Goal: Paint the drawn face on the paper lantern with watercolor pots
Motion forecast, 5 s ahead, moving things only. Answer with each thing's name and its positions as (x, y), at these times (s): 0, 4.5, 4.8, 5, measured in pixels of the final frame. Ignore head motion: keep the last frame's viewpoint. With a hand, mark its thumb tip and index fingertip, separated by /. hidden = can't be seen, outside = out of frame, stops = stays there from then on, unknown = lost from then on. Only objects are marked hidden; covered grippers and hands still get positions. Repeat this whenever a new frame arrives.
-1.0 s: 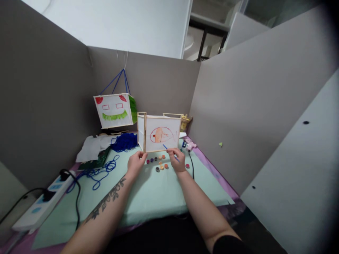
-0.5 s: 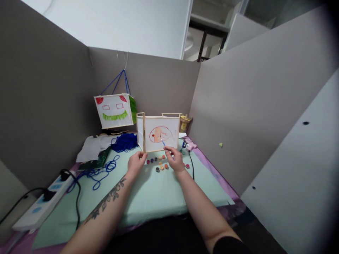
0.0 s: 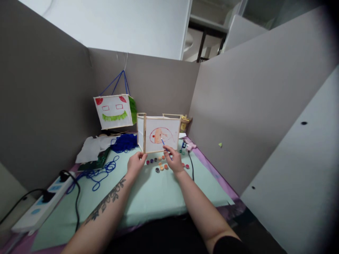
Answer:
blue paintbrush: (166, 147) (178, 157) (180, 156) (177, 157)
right hand: (166, 152)/(164, 148) (174, 158)/(171, 159) stops

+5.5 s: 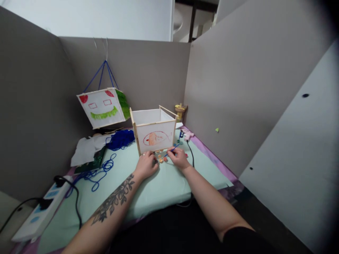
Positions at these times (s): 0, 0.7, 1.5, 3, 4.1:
blue paintbrush: (171, 151) (170, 153) (169, 153) (170, 153) (174, 142)
left hand: (157, 163)/(156, 161) (157, 163)/(157, 159) (156, 162)/(157, 158) (156, 163)/(157, 159) (144, 155)/(142, 156)
right hand: (169, 151)/(167, 154) (166, 155)/(164, 156) (166, 155)/(164, 157) (166, 154)/(164, 156) (172, 141)/(168, 140)

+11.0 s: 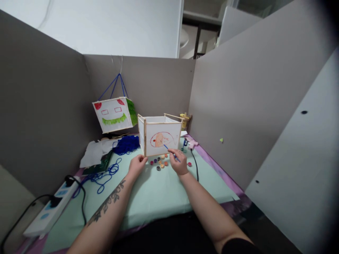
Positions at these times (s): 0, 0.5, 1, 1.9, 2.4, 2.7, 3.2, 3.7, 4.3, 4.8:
blue paintbrush: (171, 152) (171, 153) (170, 152) (176, 156) (178, 158) (177, 158) (177, 159) (172, 161) (172, 160) (174, 159)
left hand: (147, 158)/(145, 162) (147, 158)/(144, 162) (147, 158)/(144, 162) (145, 161)/(144, 162) (160, 170)/(156, 168) (161, 169)/(158, 168) (161, 168)/(160, 165) stops
right hand: (172, 154)/(167, 151) (171, 154)/(167, 152) (172, 154)/(168, 152) (178, 154)/(173, 157) (183, 152)/(178, 159) (183, 152)/(177, 159) (178, 154)/(176, 161) (168, 160)/(168, 164) (170, 157)/(168, 162) (176, 149)/(174, 158)

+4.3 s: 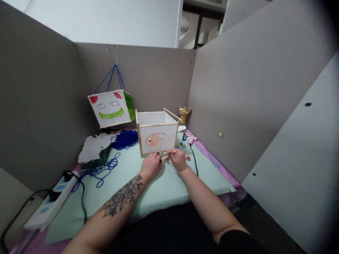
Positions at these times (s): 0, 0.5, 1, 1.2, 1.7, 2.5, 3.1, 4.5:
blue paintbrush: (171, 155) (173, 153) (171, 154) (171, 154) (172, 152) (171, 146) stops
strip of black, yellow and orange watercolor pots: (164, 160) (164, 160) (163, 157) (163, 155) (161, 152) (164, 162) stops
left hand: (160, 163)/(160, 161) (159, 162)/(159, 161) (159, 161)/(158, 159) (158, 159)/(158, 158) (157, 157)/(156, 155) (160, 165)/(158, 164) stops
right hand: (169, 151)/(167, 156) (175, 144)/(173, 152) (179, 142)/(175, 150) (180, 143)/(176, 150) (182, 143)/(178, 149) (173, 149)/(170, 146) (170, 147)/(167, 145) (169, 149)/(164, 145)

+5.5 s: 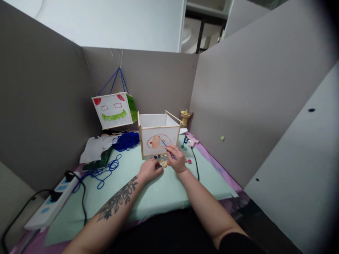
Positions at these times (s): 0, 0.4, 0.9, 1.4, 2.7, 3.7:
left hand: (162, 168)/(159, 167) (162, 168)/(159, 167) (162, 168)/(159, 168) (162, 168)/(159, 167) (159, 165)/(158, 162) (159, 162)/(159, 159)
right hand: (169, 152)/(165, 148) (169, 152)/(164, 148) (170, 152)/(165, 148) (170, 152)/(165, 149) (171, 154)/(168, 156) (176, 147)/(173, 151)

